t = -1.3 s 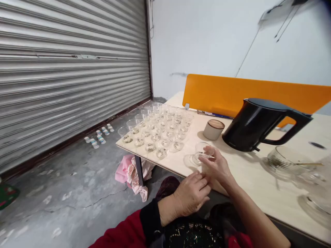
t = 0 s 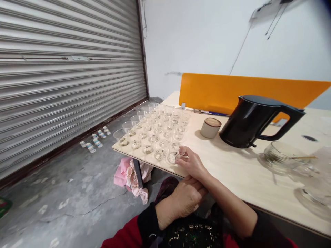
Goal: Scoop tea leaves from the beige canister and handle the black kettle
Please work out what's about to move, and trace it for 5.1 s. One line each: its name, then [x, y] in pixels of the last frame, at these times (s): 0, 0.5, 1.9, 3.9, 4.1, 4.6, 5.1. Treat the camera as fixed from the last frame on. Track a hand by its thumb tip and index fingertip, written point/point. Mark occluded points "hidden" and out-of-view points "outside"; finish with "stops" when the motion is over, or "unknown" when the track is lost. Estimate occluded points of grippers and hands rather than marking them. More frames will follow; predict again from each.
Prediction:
black electric kettle: [249, 122] [249, 122] [249, 122] [249, 122] [249, 122] [249, 125] [257, 127]
left hand: [204, 199]/[210, 191] [203, 199]/[211, 190] [221, 189]/[224, 183] [220, 187]/[225, 179] [224, 184]/[228, 177] stops
right hand: [177, 161]/[181, 154] [176, 160]/[182, 154] outside outside outside [275, 128]/[283, 123] [284, 123]/[295, 122]

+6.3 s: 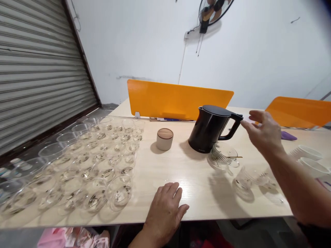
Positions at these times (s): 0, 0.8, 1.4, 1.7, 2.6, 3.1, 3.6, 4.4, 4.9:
beige tea canister: [164, 141] [163, 140] [167, 140] [174, 148] [176, 183] stops
round wooden lid: [165, 134] [165, 133] [168, 134] [176, 141] [178, 176] [177, 176] [177, 176] [178, 175] [181, 175]
clear plastic cup: [246, 178] [246, 178] [246, 178] [246, 178] [246, 178] [247, 178] [247, 178] [208, 160] [180, 147]
left hand: [183, 204]/[183, 191] [187, 203]/[184, 192] [186, 203]/[184, 191] [161, 181]/[162, 169] [163, 183]/[161, 170] [164, 184]/[163, 171] [164, 184]/[165, 173] [168, 190]/[164, 170] [174, 195]/[167, 168]
right hand: [238, 121]/[245, 113] [159, 140]/[167, 124] [163, 140]/[171, 126] [170, 150]/[177, 133] [220, 183]/[228, 166] [251, 178]/[246, 176] [253, 178]/[253, 176] unknown

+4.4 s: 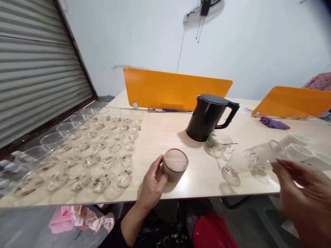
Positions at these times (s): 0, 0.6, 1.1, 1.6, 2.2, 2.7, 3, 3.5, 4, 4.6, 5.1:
round wooden lid: [176, 160] [178, 160] [179, 160] [178, 160] [178, 160] [178, 160] [180, 161] [178, 163] [184, 156] [203, 167] [205, 167]
clear plastic cup: [204, 146] [179, 134] [172, 145] stops
left hand: [167, 173]/[163, 156] [172, 177]/[166, 154] [173, 177]/[165, 154] [173, 177]/[166, 155] [172, 177]/[166, 155] [173, 178]/[166, 155] [179, 178]/[169, 156] [185, 178]/[171, 153] [185, 181]/[172, 156] [185, 181]/[171, 156] [183, 182]/[168, 154]

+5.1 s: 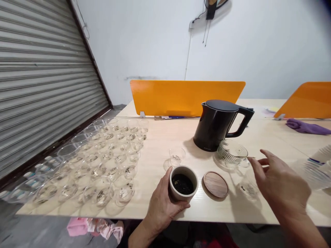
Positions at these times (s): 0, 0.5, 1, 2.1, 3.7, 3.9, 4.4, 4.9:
long thin tea spoon: [241, 157] [242, 153] [204, 177] [198, 164] [241, 146] [238, 151] [244, 158] [244, 158]
right hand: [252, 157]/[262, 148] [262, 155]/[260, 151] [227, 178]/[224, 176] [219, 157]/[219, 158] [262, 146]/[257, 146] [253, 147]/[248, 148] [254, 155]/[256, 150] [225, 167]/[222, 159]

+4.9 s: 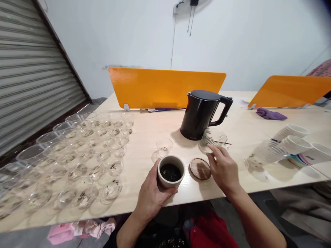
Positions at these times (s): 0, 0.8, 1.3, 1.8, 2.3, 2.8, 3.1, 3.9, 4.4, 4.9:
beige tea canister: [171, 174] [170, 174] [170, 174] [171, 174] [171, 172] [186, 158] [179, 121] [163, 128] stops
left hand: [175, 186]/[160, 159] [173, 186]/[160, 160] [174, 186]/[160, 160] [175, 187]/[161, 160] [178, 187]/[163, 159] [174, 187]/[164, 161] [172, 183]/[170, 173] stops
right hand: [209, 152]/[206, 145] [221, 134]/[226, 141] [232, 137]/[230, 138] [248, 124]/[250, 118] [172, 189]/[178, 153] [183, 165]/[189, 138] [173, 125]/[183, 104] [161, 131]/[163, 116] [226, 99]/[240, 91] [223, 101]/[224, 105]

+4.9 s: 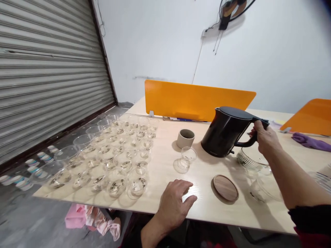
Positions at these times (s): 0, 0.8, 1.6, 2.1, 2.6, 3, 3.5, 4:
black electric kettle: [226, 132] [228, 134] [254, 174] [256, 217] [245, 224] [235, 215] [226, 202] [224, 198]
left hand: [195, 196]/[194, 187] [194, 194]/[194, 188] [222, 193]/[199, 156] [248, 233]/[227, 186] [239, 226]/[227, 191] [232, 215]/[224, 188] [226, 207]/[222, 185] [224, 204]/[221, 185]
right hand: [254, 121]/[256, 126] [257, 124]/[262, 130] [319, 137]/outside unknown

